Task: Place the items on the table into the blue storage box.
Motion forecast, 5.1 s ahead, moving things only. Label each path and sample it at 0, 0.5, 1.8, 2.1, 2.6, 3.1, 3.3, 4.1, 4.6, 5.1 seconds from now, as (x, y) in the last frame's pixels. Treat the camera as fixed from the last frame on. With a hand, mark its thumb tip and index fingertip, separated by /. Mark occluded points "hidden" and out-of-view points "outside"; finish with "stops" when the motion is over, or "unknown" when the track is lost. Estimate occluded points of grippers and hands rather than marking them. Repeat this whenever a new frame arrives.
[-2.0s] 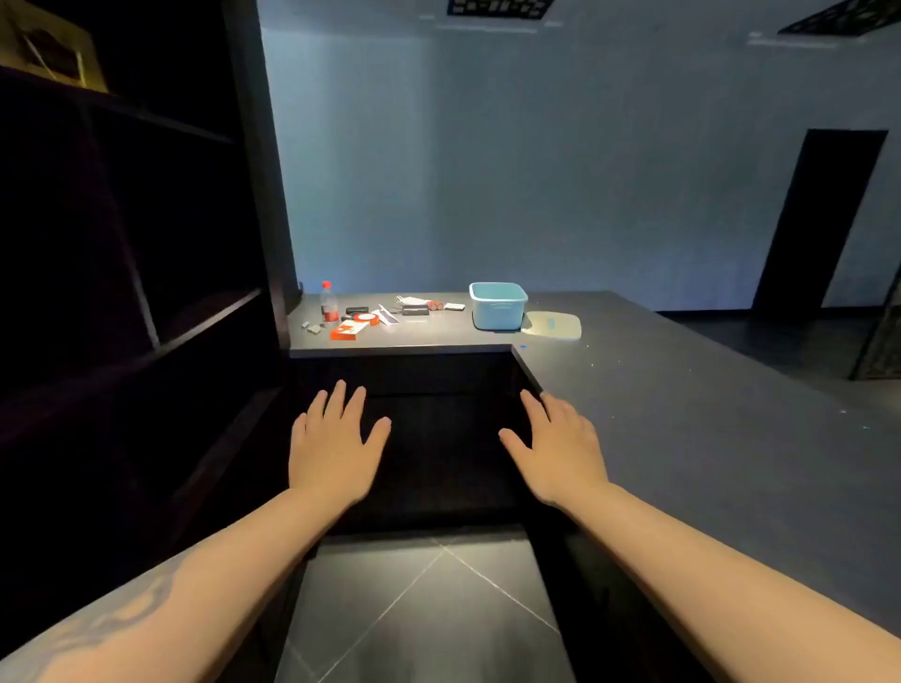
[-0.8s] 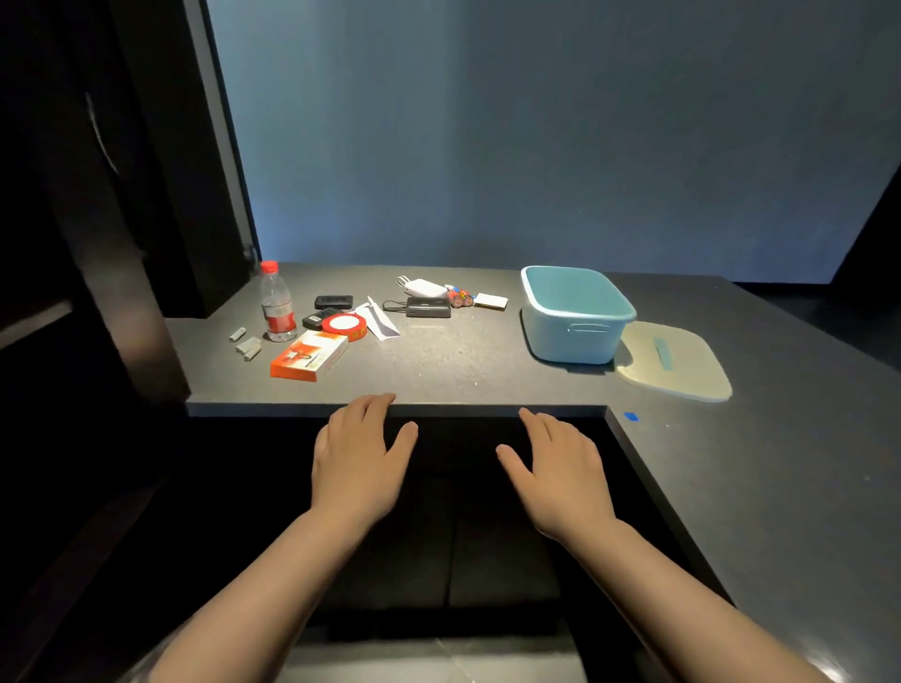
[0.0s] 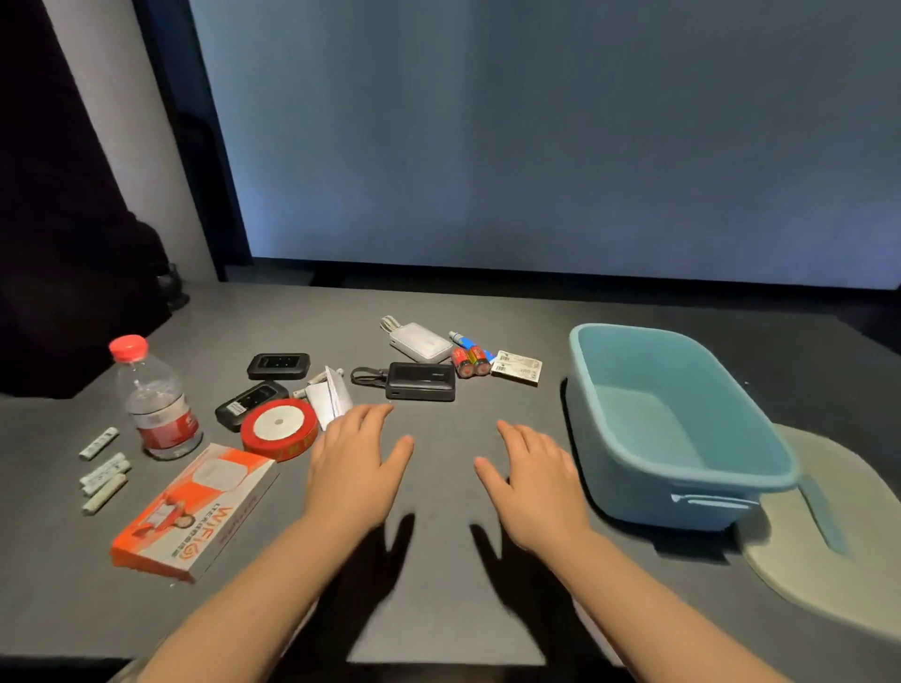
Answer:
red battery pack: (470, 362) (470, 362) (477, 373) (555, 353) (643, 395) (630, 401) (642, 398) stops
black power bank: (421, 382) (421, 382) (407, 409) (422, 405) (558, 348) (584, 339) (608, 336) (641, 329) (624, 418) (608, 426)
left hand: (405, 432)/(391, 401) (445, 369)/(426, 348) (439, 419)/(401, 377) (445, 418)/(419, 368) (580, 369)/(555, 307) (605, 366)/(584, 301) (631, 366)/(610, 299) (656, 371)/(634, 327) (602, 373)/(588, 344) (598, 379)/(590, 343)
right hand: (479, 452)/(499, 414) (469, 362)/(483, 341) (460, 381)/(483, 353) (530, 356)/(561, 329) (629, 402)/(657, 391) (627, 361)/(648, 364) (624, 304)/(614, 317) (613, 327)/(629, 325) (592, 412)/(625, 396) (578, 414)/(616, 406)

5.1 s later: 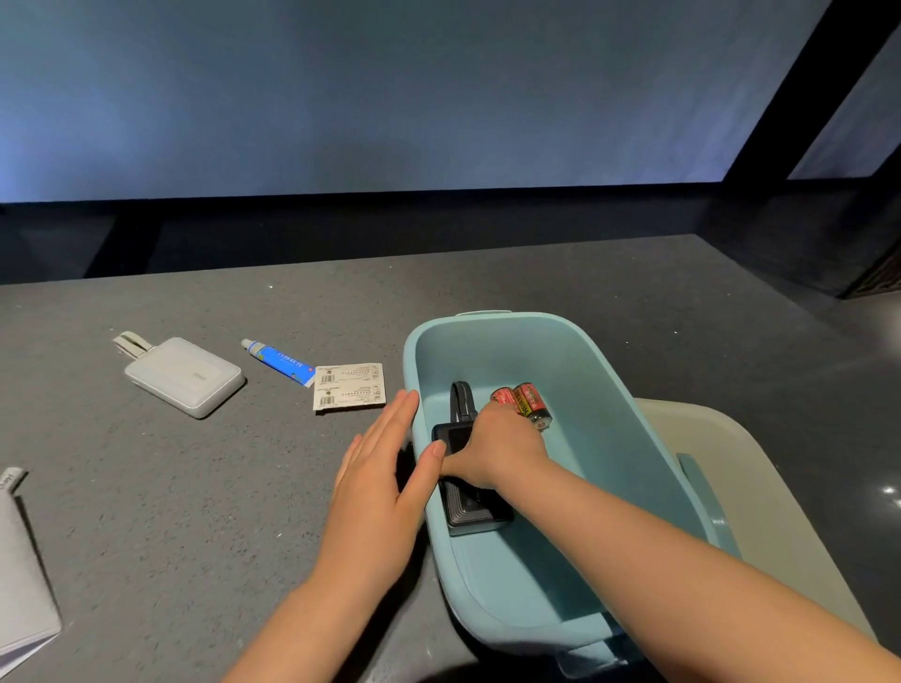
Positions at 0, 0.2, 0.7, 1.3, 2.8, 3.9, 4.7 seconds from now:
white power bank: (184, 376) (184, 376) (184, 376) (173, 370) (266, 427) (479, 451) (478, 461)
red ribbon spool: outside outside outside outside (81, 503) (344, 498) (341, 497)
left hand: (441, 446)/(424, 385) (441, 446)/(426, 386) (220, 452)/(219, 421) (144, 426)/(125, 397) (133, 544)/(21, 472) (382, 533)/(323, 450) (372, 533)/(315, 449)
right hand: (432, 459)/(484, 425) (433, 457)/(486, 422) (275, 423)/(288, 390) (170, 404)/(208, 362) (249, 490)/(310, 396) (447, 465)/(510, 423) (445, 447)/(499, 419)

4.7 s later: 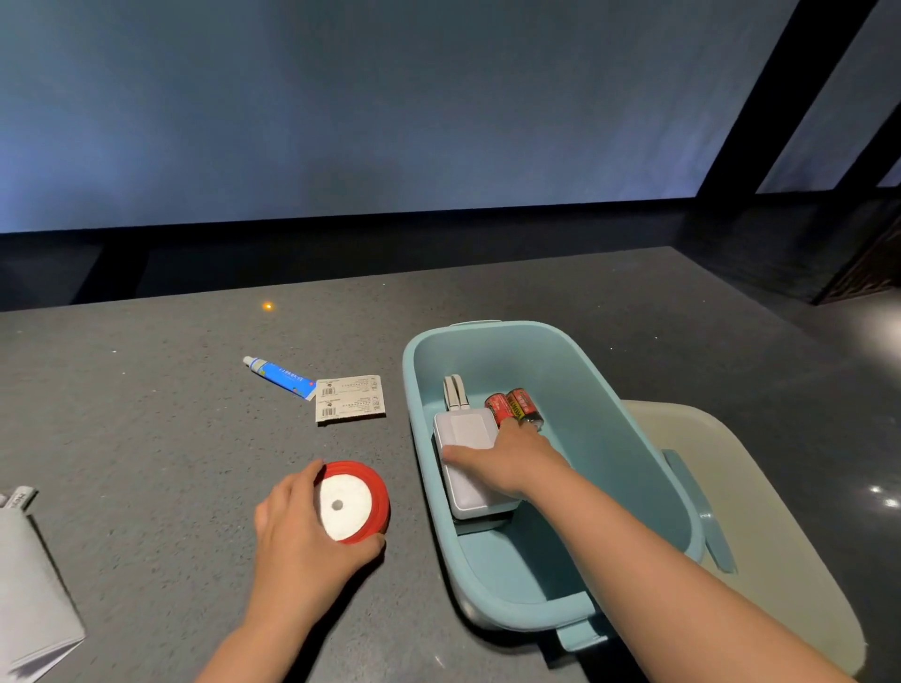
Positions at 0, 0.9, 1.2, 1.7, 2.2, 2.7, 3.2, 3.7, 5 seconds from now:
red ribbon spool: (345, 504) (526, 362) (504, 369) (493, 381) stops
blue glue tube: (280, 377) (280, 377) (280, 377) (280, 377) (280, 377) (280, 377) (295, 390) (329, 336) (461, 407)
small white barcode packet: (349, 399) (349, 399) (349, 399) (349, 399) (349, 399) (349, 399) (334, 408) (513, 369) hidden
left hand: (377, 536)/(320, 458) (450, 434)/(410, 368) (450, 435)/(413, 366) (448, 433)/(410, 369) (446, 434)/(411, 373) (273, 423)/(272, 388) (271, 382)/(279, 361) (326, 358)/(325, 349) (460, 417)/(455, 401)
right hand: (444, 450)/(494, 423) (536, 364)/(542, 337) (517, 359)/(508, 331) (509, 366)/(498, 344) (491, 348)/(494, 320) (347, 405)/(338, 376) (349, 425)/(351, 388) (490, 403)/(513, 376) (485, 508)/(493, 442)

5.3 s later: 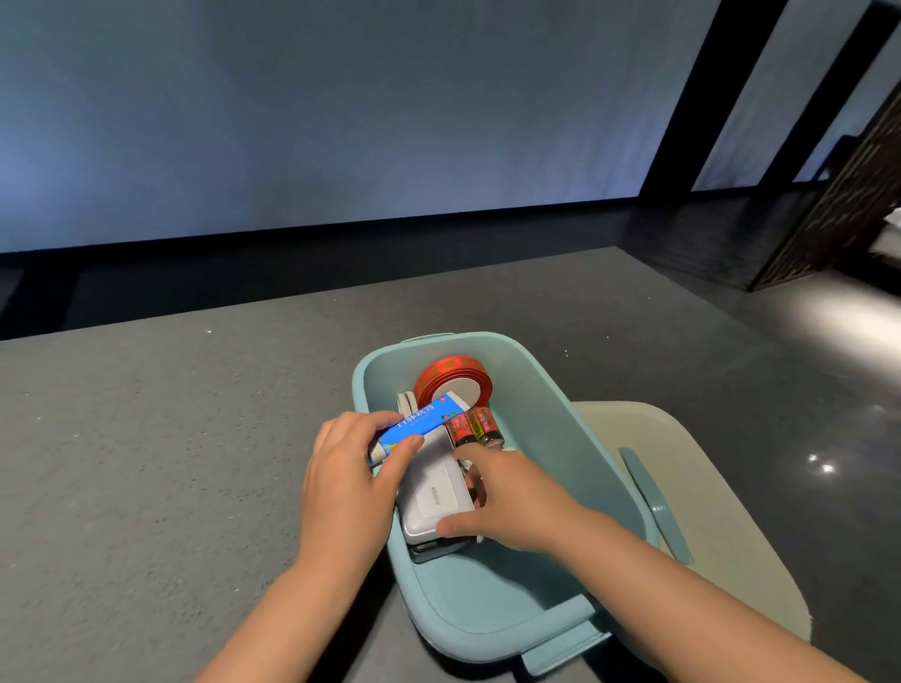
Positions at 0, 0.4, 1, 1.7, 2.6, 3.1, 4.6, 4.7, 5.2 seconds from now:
white power bank: (434, 487) (223, 531) stops
blue glue tube: (418, 425) (476, 466) (491, 449) (460, 465) (301, 498) stops
blue storage box: (501, 493) (501, 493) (501, 493) (501, 493) (317, 532) (235, 542) stops
folded white paper: outside outside outside outside outside outside (213, 473) (330, 439) (323, 428)
black hotspot with white sticker: outside outside outside outside outside outside outside (31, 506) (159, 473)
left hand: (415, 438)/(407, 422) (478, 472)/(476, 446) (393, 457)/(389, 412) (382, 461)/(386, 410) (179, 513)/(182, 450) (78, 562)/(72, 518) outside (54, 534)/(3, 452) (183, 501)/(151, 429)
right hand: (435, 523)/(445, 468) (468, 476)/(458, 441) (511, 448)/(511, 453) (473, 463)/(473, 469) (381, 454)/(378, 385) (289, 495)/(285, 435) (170, 530)/(165, 481) (316, 486)/(311, 443) (341, 435)/(332, 422)

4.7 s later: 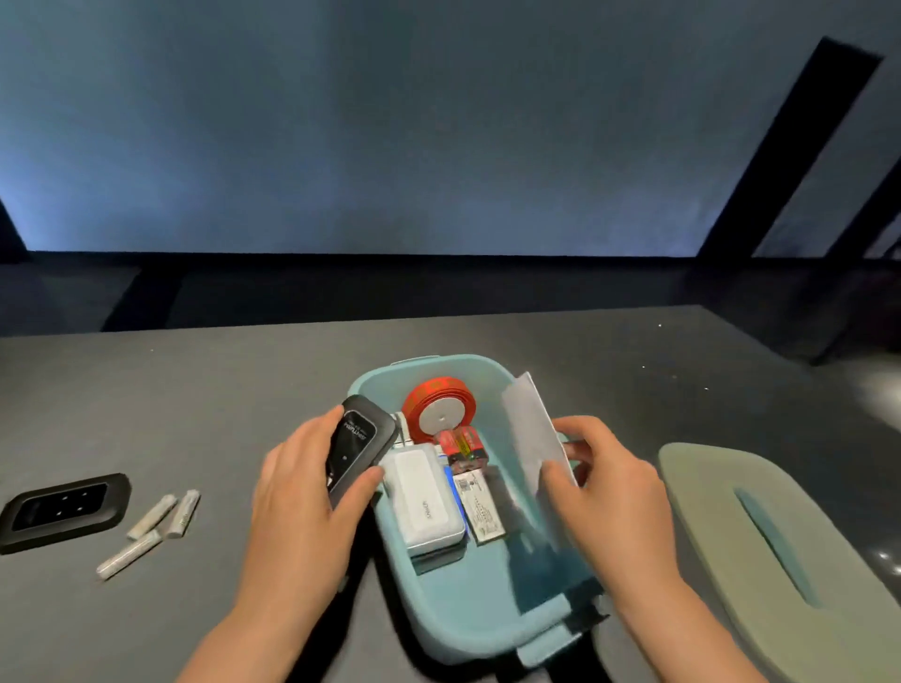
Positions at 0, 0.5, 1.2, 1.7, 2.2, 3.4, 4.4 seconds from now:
folded white paper: (538, 434) (491, 430) stops
black hotspot with white sticker: (353, 448) (434, 435) (458, 439) (494, 466) (491, 468) (476, 499) (476, 499)
black hotspot: (62, 511) (62, 511) (62, 511) (62, 511) (62, 511) (62, 511) (44, 514)
left hand: (375, 470)/(347, 405) (451, 462)/(429, 405) (479, 477)/(465, 413) (492, 516)/(493, 433) (444, 472)/(442, 440) (378, 489)/(388, 462) outside
right hand: (551, 465)/(547, 432) (512, 437)/(504, 425) (501, 410)/(491, 425) (497, 507)/(488, 439) (491, 498)/(517, 470) (452, 477)/(441, 443) (41, 545)/(59, 486)

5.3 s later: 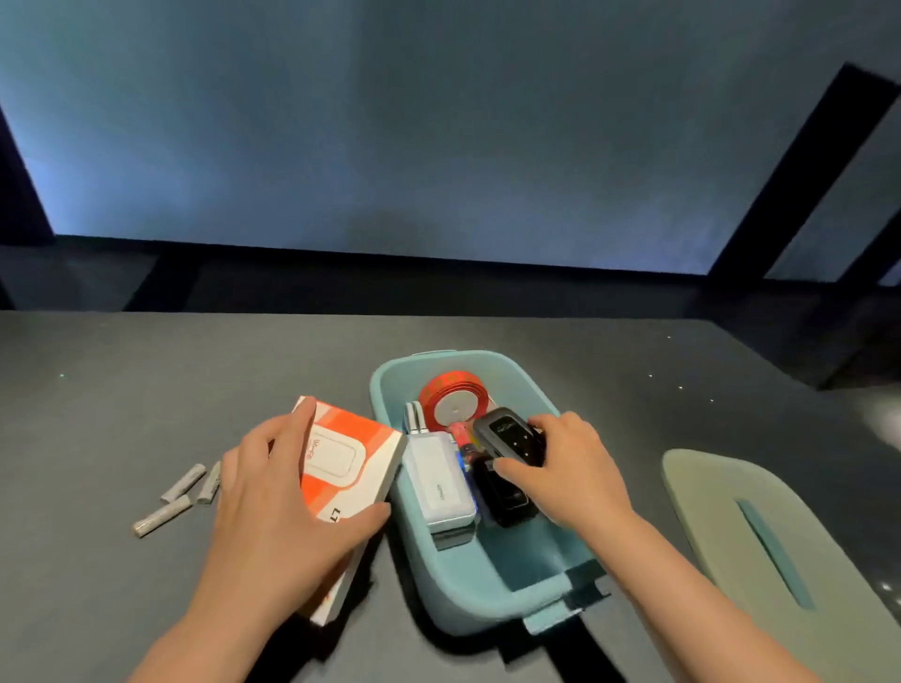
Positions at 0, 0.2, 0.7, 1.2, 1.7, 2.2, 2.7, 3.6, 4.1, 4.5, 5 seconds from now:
black hotspot: (511, 438) (514, 468) (498, 465) (501, 479) stops
orange and white WiFi box: (338, 500) (381, 503) (388, 490) (438, 436) (448, 421) (444, 460) stops
white AA battery: (162, 515) (162, 515) (162, 515) (162, 515) (162, 515) (162, 515) (162, 515) (161, 514) (187, 531) (194, 533) (286, 450)
white AA battery: (211, 482) (211, 482) (211, 482) (211, 482) (211, 482) (211, 482) (211, 482) (210, 480) (221, 507) (217, 531) (330, 494)
left hand: (387, 509)/(316, 393) (422, 521)/(357, 400) (430, 509)/(365, 392) (475, 471)/(410, 354) (425, 449)/(398, 398) (435, 486)/(392, 424) (405, 481)/(370, 425) (156, 528)/(153, 489) (175, 566)/(184, 506) (198, 564)/(220, 493) (315, 473)/(290, 429)
right hand: (495, 460)/(520, 440) (505, 482)/(527, 460) (478, 479)/(508, 447) (471, 422)/(467, 418) (458, 420)/(477, 392) (458, 451)/(465, 428) (449, 448)/(460, 424) (204, 495)/(218, 441) (218, 521)/(220, 477) (212, 548)/(209, 496) (327, 520)/(321, 454)

